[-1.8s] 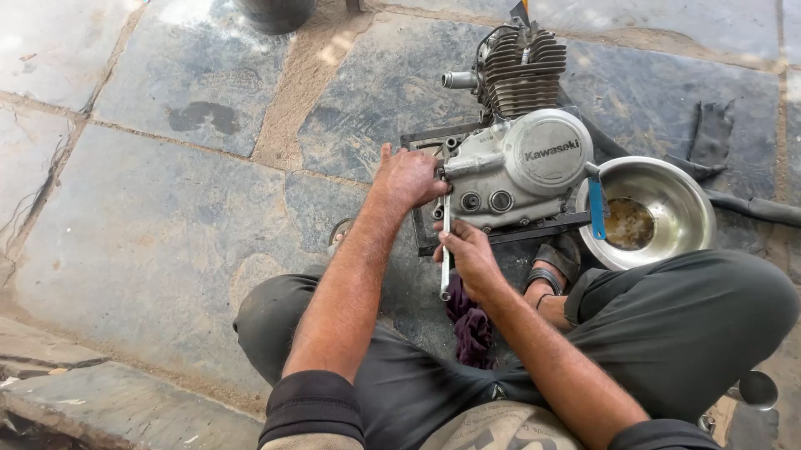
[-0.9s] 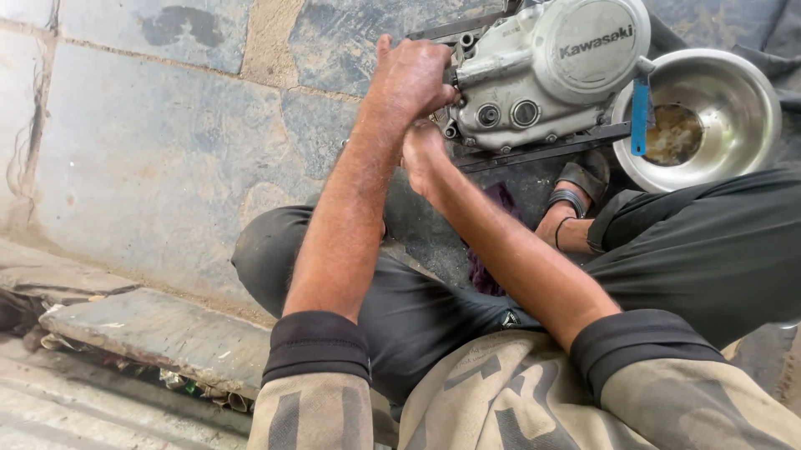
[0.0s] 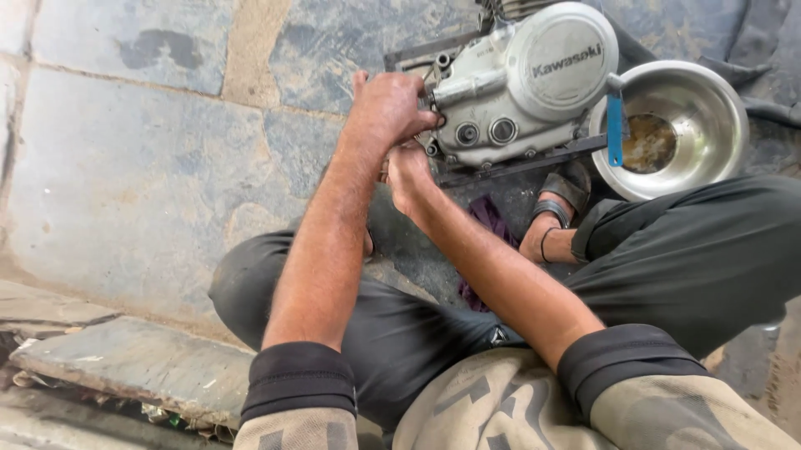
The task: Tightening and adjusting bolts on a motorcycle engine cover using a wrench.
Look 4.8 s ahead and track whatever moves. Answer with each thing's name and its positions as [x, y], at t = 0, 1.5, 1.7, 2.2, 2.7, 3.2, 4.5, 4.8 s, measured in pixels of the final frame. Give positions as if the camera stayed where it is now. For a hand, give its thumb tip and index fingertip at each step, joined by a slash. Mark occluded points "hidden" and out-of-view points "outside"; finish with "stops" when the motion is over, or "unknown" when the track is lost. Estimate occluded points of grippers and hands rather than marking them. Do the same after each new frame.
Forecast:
silver ring wrench: [390, 156] [445, 186] [439, 187] [429, 182] [384, 136] [432, 180] [432, 181] [454, 183]
right hand: [387, 144]/[380, 136] [437, 176]/[434, 185] [432, 178]/[430, 187] [427, 169]/[417, 171] [370, 135]/[363, 138] [426, 181]/[419, 186] [428, 176]/[417, 177] [449, 171]/[442, 168]

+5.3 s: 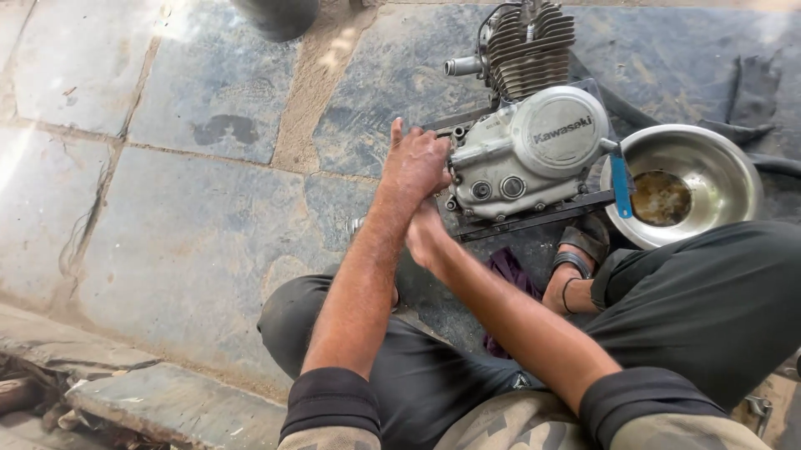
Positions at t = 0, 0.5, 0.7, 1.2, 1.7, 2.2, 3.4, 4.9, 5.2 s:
silver ring wrench: [398, 207] [457, 243] [449, 249] [452, 241] [404, 212] [461, 240] [402, 196] [417, 221] [424, 236]
left hand: [449, 179]/[446, 153] [449, 181]/[438, 155] [446, 186]/[435, 159] [454, 191]/[442, 168] [450, 186]/[444, 164] [453, 190]/[438, 166] [453, 188]/[440, 160] [449, 191]/[436, 170] [446, 194]/[431, 168]
right hand: [416, 186]/[399, 194] [448, 233]/[442, 235] [441, 241]/[439, 249] [448, 229]/[443, 233] [413, 211]/[405, 210] [457, 229]/[449, 234] [412, 210]/[403, 214] [413, 217]/[409, 215] [422, 229]/[415, 227]

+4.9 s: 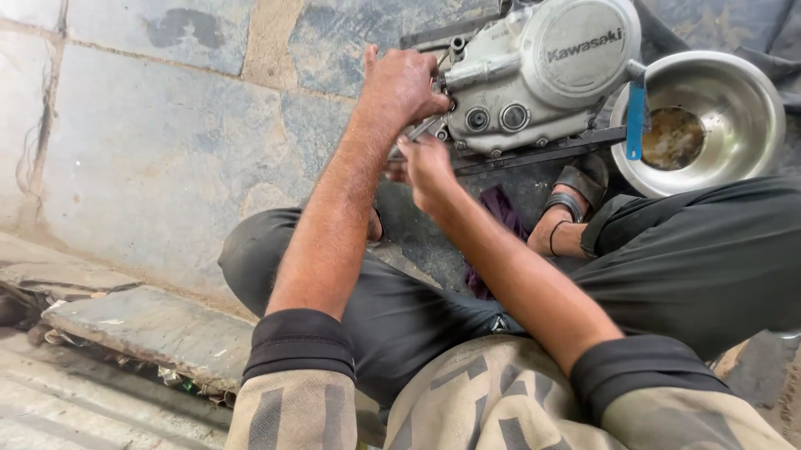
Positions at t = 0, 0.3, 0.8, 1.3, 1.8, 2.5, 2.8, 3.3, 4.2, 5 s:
silver ring wrench: [408, 143] [415, 160] [431, 162] [439, 164] [391, 119] [406, 137] [419, 163] [465, 166] [504, 170] [471, 188]
left hand: [446, 106]/[432, 79] [442, 110]/[427, 77] [441, 99]/[424, 78] [443, 102]/[428, 77] [445, 112]/[427, 79] [444, 108]/[425, 78] [452, 111]/[425, 72] [457, 110]/[431, 83] [467, 131]/[430, 96] [450, 120]/[422, 104]
right hand: [404, 137]/[399, 135] [413, 152]/[405, 150] [428, 152]/[423, 149] [435, 159]/[424, 154] [402, 110]/[394, 114] [407, 135]/[401, 134] [416, 155]/[405, 160] [460, 151]/[453, 148] [500, 169]/[488, 169] [458, 190]/[465, 197]

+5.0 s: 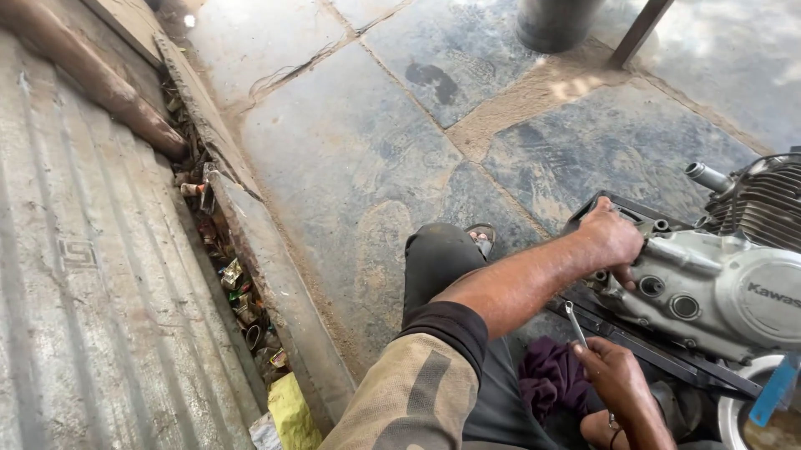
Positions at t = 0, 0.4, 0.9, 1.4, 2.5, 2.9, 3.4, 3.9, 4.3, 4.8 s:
silver ring wrench: [587, 352] [598, 367] [611, 345] [600, 330] [599, 334] [599, 329] [600, 324] [588, 312] [582, 286] [599, 329]
left hand: [623, 293]/[606, 265] [638, 296]/[626, 252] [652, 278]/[642, 266] [661, 278]/[648, 270] [635, 286]/[635, 270] [645, 287]/[634, 267] [639, 289]/[616, 262] [635, 284]/[631, 263] [631, 285]/[635, 263] [632, 291]/[626, 267]
right hand: [577, 345]/[574, 355] [588, 353]/[581, 358] [617, 331]/[602, 327] [610, 322]/[600, 313] [606, 322]/[594, 319] [594, 270]/[572, 267] [604, 316]/[588, 316] [594, 305]/[583, 302] [574, 280]/[562, 276] [601, 321]/[589, 317]

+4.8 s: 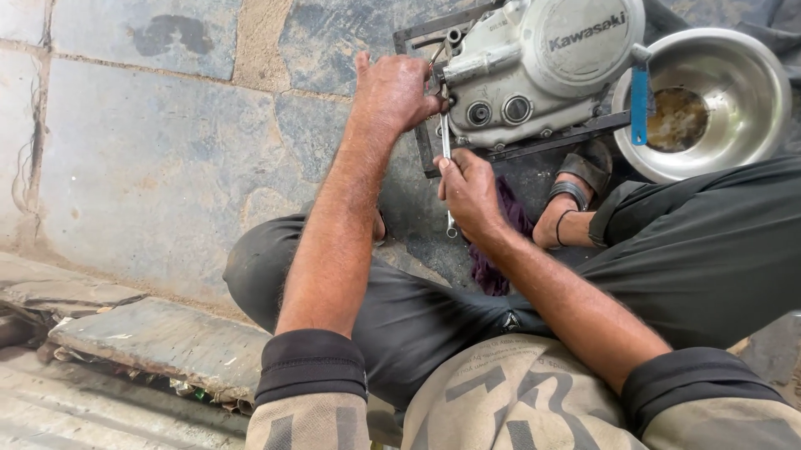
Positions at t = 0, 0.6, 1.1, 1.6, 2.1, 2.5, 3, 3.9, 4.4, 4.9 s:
silver ring wrench: [447, 169] [450, 167] [441, 159] [432, 151] [413, 144] [444, 155] [413, 163] [482, 167] [480, 182] [439, 169]
left hand: [446, 106]/[426, 86] [455, 105]/[436, 85] [461, 106]/[443, 79] [452, 85]/[436, 82] [456, 97]/[434, 86] [445, 87]/[435, 74] [439, 110]/[423, 83] [472, 45]/outside [400, 97]/[390, 79] [427, 89]/[416, 78]
right hand: [441, 162]/[433, 164] [446, 161]/[442, 160] [407, 122]/[398, 128] [429, 142]/[423, 138] [411, 137]/[402, 137] [443, 141]/[434, 140] [408, 154]/[402, 164] [481, 179]/[480, 173] [474, 188]/[472, 180] [435, 171]/[428, 165]

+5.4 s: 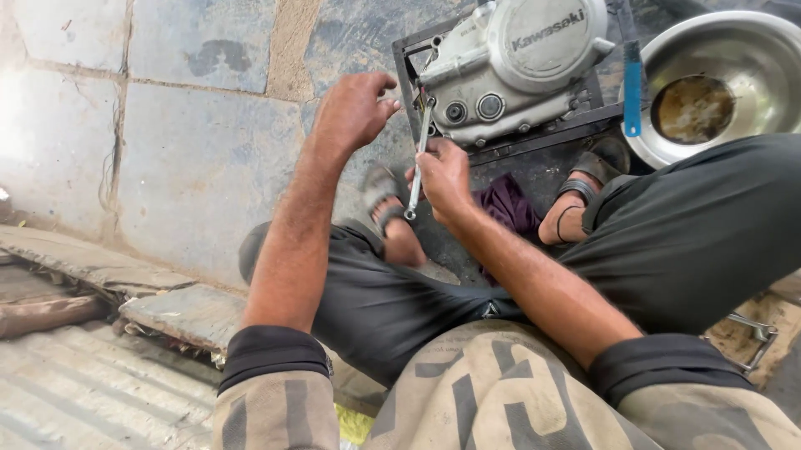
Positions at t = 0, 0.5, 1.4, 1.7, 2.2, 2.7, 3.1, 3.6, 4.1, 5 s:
silver ring wrench: [419, 157] [406, 148] [408, 167] [409, 172] [394, 142] [411, 176] [413, 170] [426, 168] [439, 167] [404, 157]
left hand: [397, 105]/[390, 85] [416, 89]/[417, 78] [419, 104]/[408, 73] [417, 106]/[413, 81] [423, 106]/[406, 65] [421, 117]/[419, 80] [422, 114]/[417, 76] [426, 114]/[415, 69] [434, 102]/[419, 79] [429, 104]/[422, 92]
right hand: [420, 158]/[416, 150] [400, 155]/[393, 143] [406, 161]/[402, 163] [404, 159]/[399, 162] [368, 140]/[362, 149] [405, 168]/[402, 174] [408, 159]/[407, 161] [378, 132]/[376, 137] [436, 150]/[428, 152] [406, 153]/[400, 155]

